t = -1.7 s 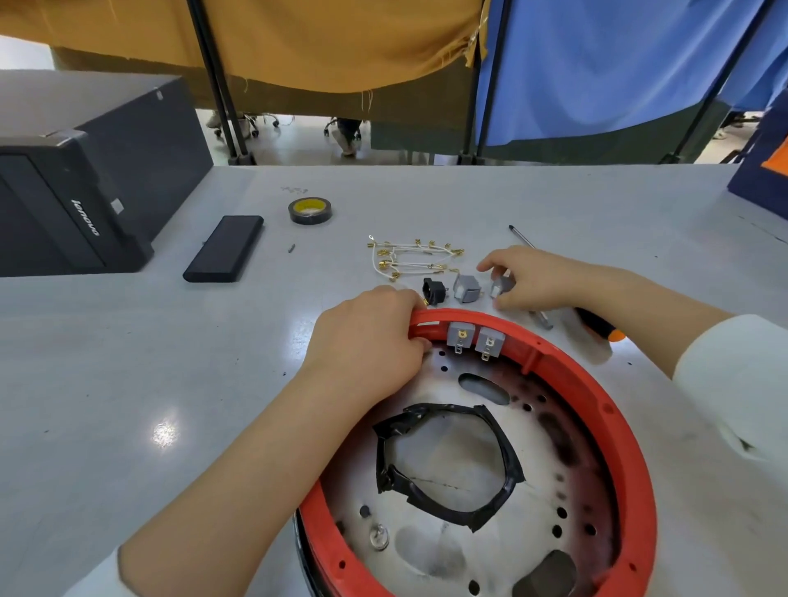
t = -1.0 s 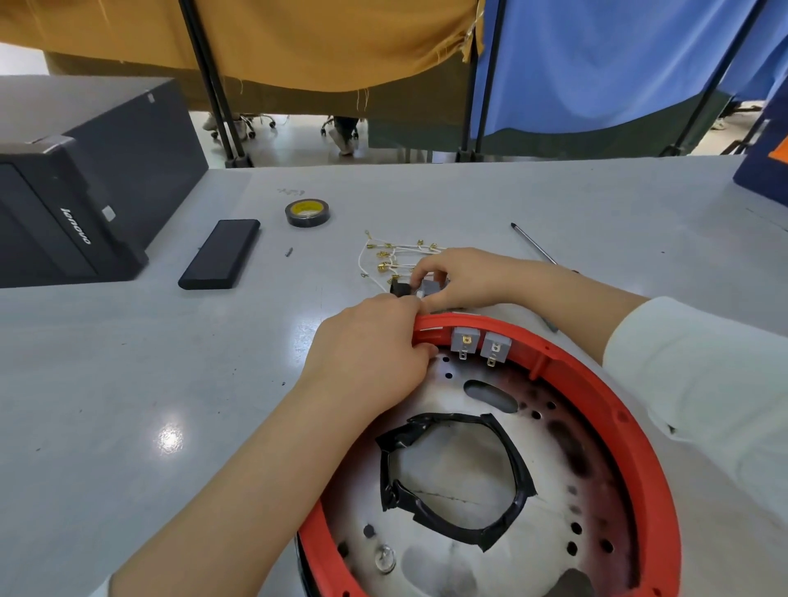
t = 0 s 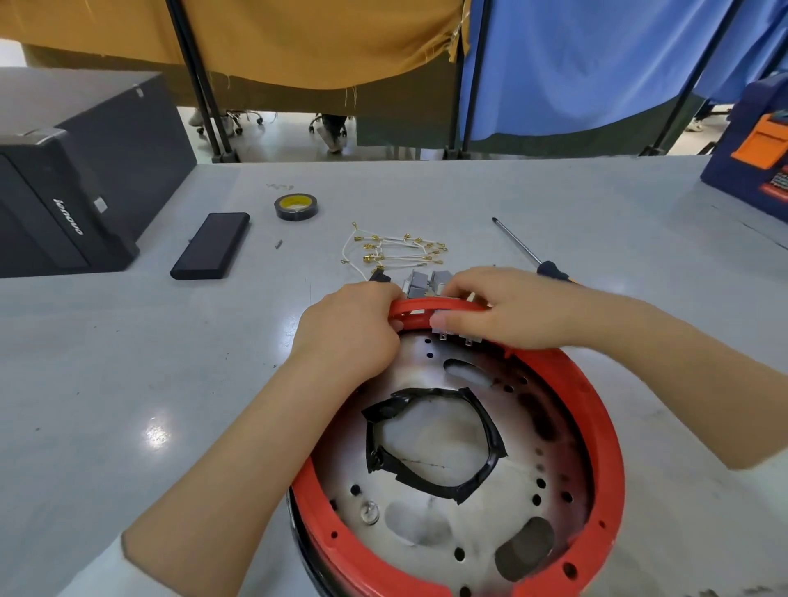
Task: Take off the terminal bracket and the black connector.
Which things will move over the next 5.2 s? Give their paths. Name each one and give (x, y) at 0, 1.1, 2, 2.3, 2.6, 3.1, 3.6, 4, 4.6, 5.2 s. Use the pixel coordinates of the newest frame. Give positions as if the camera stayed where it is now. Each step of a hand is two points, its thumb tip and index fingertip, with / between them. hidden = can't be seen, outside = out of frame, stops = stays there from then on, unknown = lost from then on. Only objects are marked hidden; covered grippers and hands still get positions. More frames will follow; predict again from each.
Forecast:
round metal cooker base with red rim: (456, 449) (441, 437) (443, 443) (447, 448) (448, 444) (443, 451) (446, 460) (445, 460) (451, 461) (453, 463)
gray terminal block: (441, 325) (410, 313) (409, 307) (411, 309) (413, 309) (410, 312) stops
left hand: (392, 311)/(399, 306) (392, 304)/(390, 289) (396, 307)/(388, 292) (383, 310)/(384, 293) (387, 316)/(388, 291) (385, 307)/(384, 288) (381, 320)/(386, 298) (381, 321)/(385, 301) (379, 319)/(385, 299) (377, 317)/(382, 292)
right hand: (425, 313)/(435, 314) (410, 301)/(406, 295) (414, 310)/(399, 276) (414, 306)/(400, 278) (416, 312)/(404, 284) (415, 311)/(398, 279) (418, 321)/(403, 286) (416, 317)/(402, 286) (419, 320)/(406, 291) (420, 323)/(412, 290)

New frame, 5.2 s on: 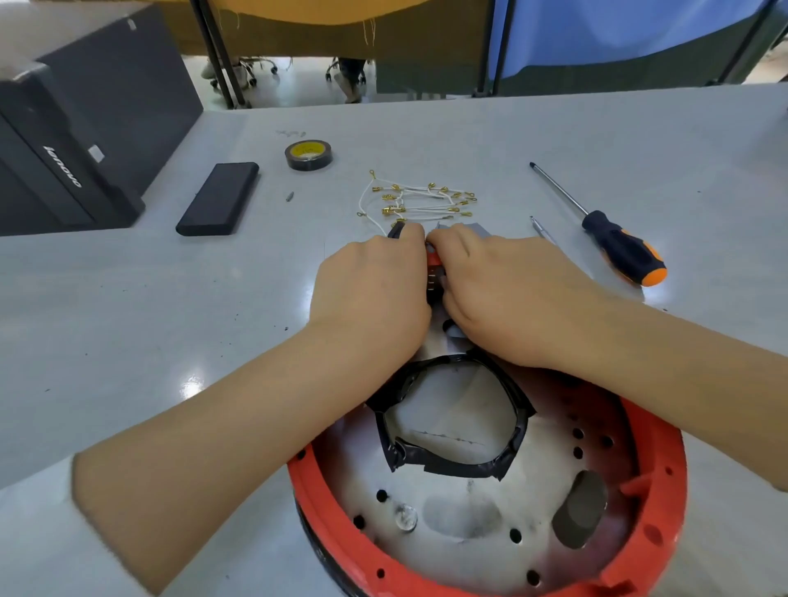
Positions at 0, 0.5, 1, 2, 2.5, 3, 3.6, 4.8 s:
round metal cooker base with red rim: (483, 437) (479, 428) (478, 424) (482, 424) (484, 423) (471, 427) (460, 419) (474, 427)
gray terminal block: (435, 277) (432, 247) (429, 237) (495, 228) (473, 229) (484, 225) stops
gray terminal block: hidden hidden (469, 280) (469, 280) (469, 280) (469, 280) (433, 276) (432, 273)
left hand: (398, 276)/(404, 247) (400, 268)/(404, 239) (404, 261)/(414, 196) (424, 259)/(419, 226) (424, 260)/(420, 236) (403, 267)/(411, 258) (412, 273)/(406, 262) (419, 280)/(426, 244)
right hand: (447, 283)/(439, 245) (428, 271)/(426, 245) (419, 245)/(421, 258) (471, 254)/(454, 219) (443, 251)/(442, 224) (485, 271)/(474, 268) (446, 267)/(424, 254) (446, 263)/(435, 241)

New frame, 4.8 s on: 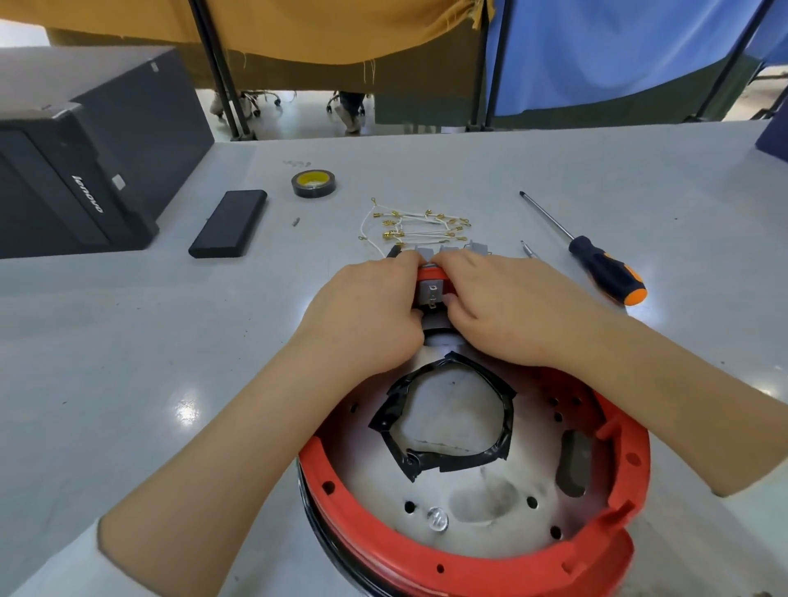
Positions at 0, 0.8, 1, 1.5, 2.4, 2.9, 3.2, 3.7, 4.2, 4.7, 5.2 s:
round metal cooker base with red rim: (470, 437) (468, 433) (464, 428) (471, 432) (463, 431) (469, 435) (470, 439) (465, 433) (469, 435) (470, 432) (481, 449)
left hand: (417, 299)/(424, 265) (401, 297)/(412, 274) (402, 297)/(410, 272) (406, 291)/(397, 282) (399, 296)/(396, 279) (403, 297)/(406, 273) (408, 297)/(407, 273) (415, 289)/(407, 271) (401, 295)/(406, 275) (397, 293)/(404, 273) (403, 305)/(399, 284)
right hand: (443, 283)/(432, 263) (443, 290)/(441, 266) (436, 287)/(433, 259) (432, 289)/(444, 274) (435, 288)/(444, 270) (431, 294)/(433, 263) (431, 307)/(436, 263) (441, 288)/(425, 255) (442, 288)/(429, 260) (440, 287)/(428, 256) (437, 298)/(423, 268)

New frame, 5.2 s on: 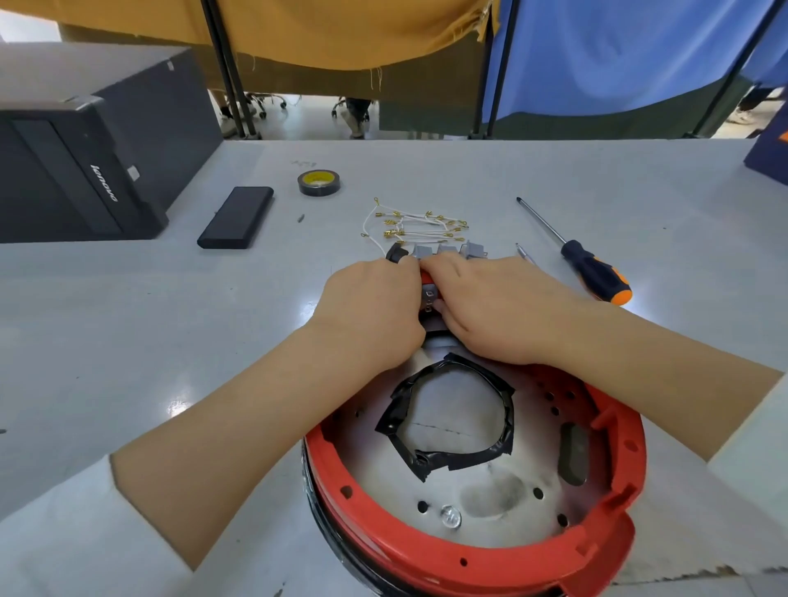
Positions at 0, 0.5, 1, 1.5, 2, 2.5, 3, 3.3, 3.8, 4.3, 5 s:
gray terminal block: (428, 294) (432, 292) (432, 291) (430, 289) (426, 289) (425, 291) (425, 289) (425, 264) (422, 266) (427, 256) (500, 253)
left hand: (402, 297)/(399, 278) (399, 293)/(403, 276) (405, 294)/(402, 280) (401, 294)/(401, 276) (414, 290)/(401, 282) (403, 296)/(403, 279) (389, 290)/(401, 271) (390, 286)/(399, 269) (395, 281)/(417, 192) (412, 280)/(406, 223) (416, 286)/(417, 279)
right hand: (434, 291)/(421, 264) (441, 296)/(429, 266) (440, 291)/(422, 260) (439, 299)/(426, 260) (437, 288)/(422, 259) (440, 289)/(427, 260) (441, 289)/(430, 253) (427, 294)/(418, 261) (414, 272)/(413, 272) (428, 253)/(426, 243) (496, 262)/(484, 232)

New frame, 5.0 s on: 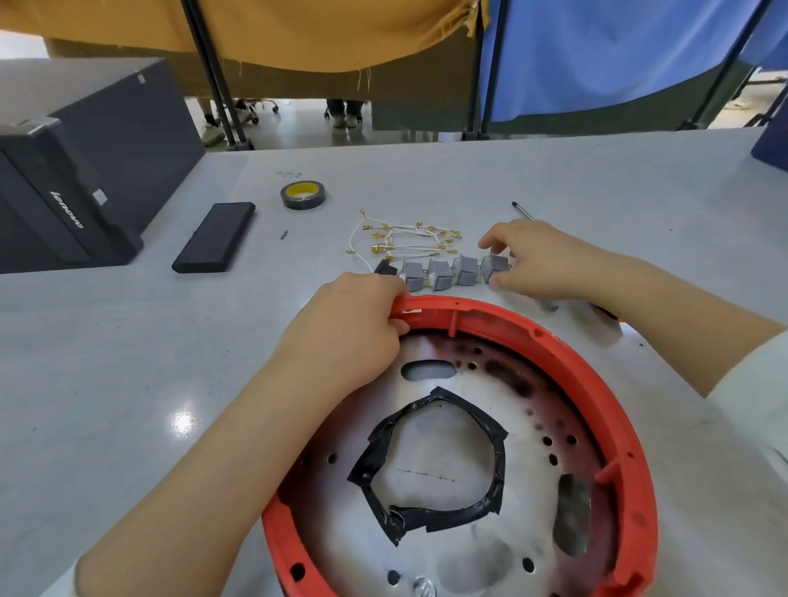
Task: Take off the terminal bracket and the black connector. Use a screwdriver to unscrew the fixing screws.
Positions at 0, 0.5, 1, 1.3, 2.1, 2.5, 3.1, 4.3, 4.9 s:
round metal cooker base with red rim: (458, 468) (430, 461) (457, 446) (457, 441) (459, 276) (457, 407) (443, 394) (425, 399) (435, 421)
navy and orange screwdriver: (581, 288) (581, 288) (581, 288) (581, 288) (581, 288) (581, 288) (581, 288) (567, 171) outside
left hand: (403, 311)/(405, 302) (364, 308)/(378, 310) (338, 409)/(354, 301) (317, 402)/(349, 290) (129, 131)/(270, 163) (297, 389)/(314, 315) (330, 301)/(324, 266) (335, 287)/(318, 220) (350, 241)/(388, 265)
right hand: (490, 276)/(477, 244) (480, 336)/(480, 331) (535, 321)/(497, 306) (528, 318)/(494, 297) outside/(615, 82) (678, 371)/(665, 493) (550, 310)/(523, 270) (589, 191)/(608, 175) outside

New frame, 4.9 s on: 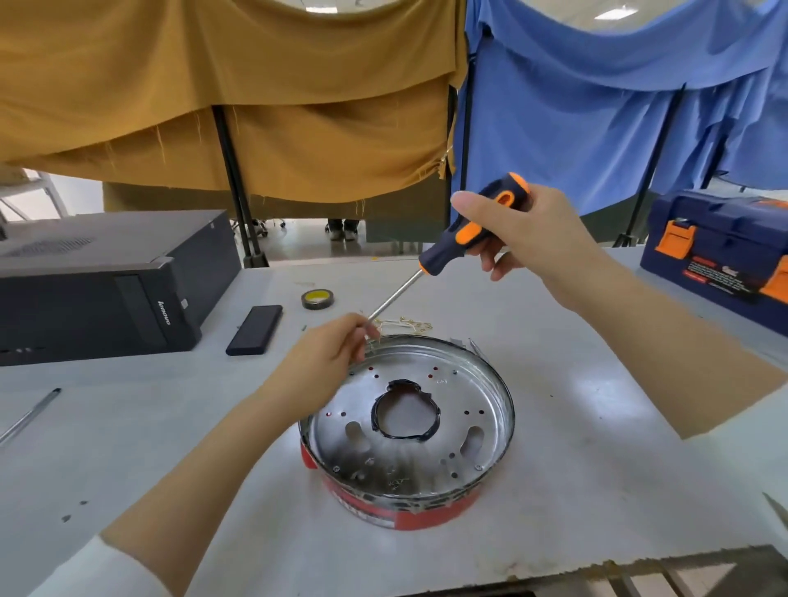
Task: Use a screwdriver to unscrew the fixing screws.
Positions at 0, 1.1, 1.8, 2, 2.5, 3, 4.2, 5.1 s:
navy and orange screwdriver: (443, 250) (382, 254) (372, 260) (365, 259) (376, 260) (382, 261) (375, 262) (345, 260)
left hand: (358, 326)/(378, 338) (363, 343)/(380, 333) (362, 345)/(380, 333) (361, 344)/(379, 333) (359, 345)/(380, 335) stops
right hand: (454, 193)/(468, 221) (390, 204)/(385, 215) (378, 209)/(372, 217) (365, 212)/(359, 221) (373, 217)/(385, 214) (366, 241)/(372, 261) (356, 249)/(364, 267) (319, 268)/(346, 279)

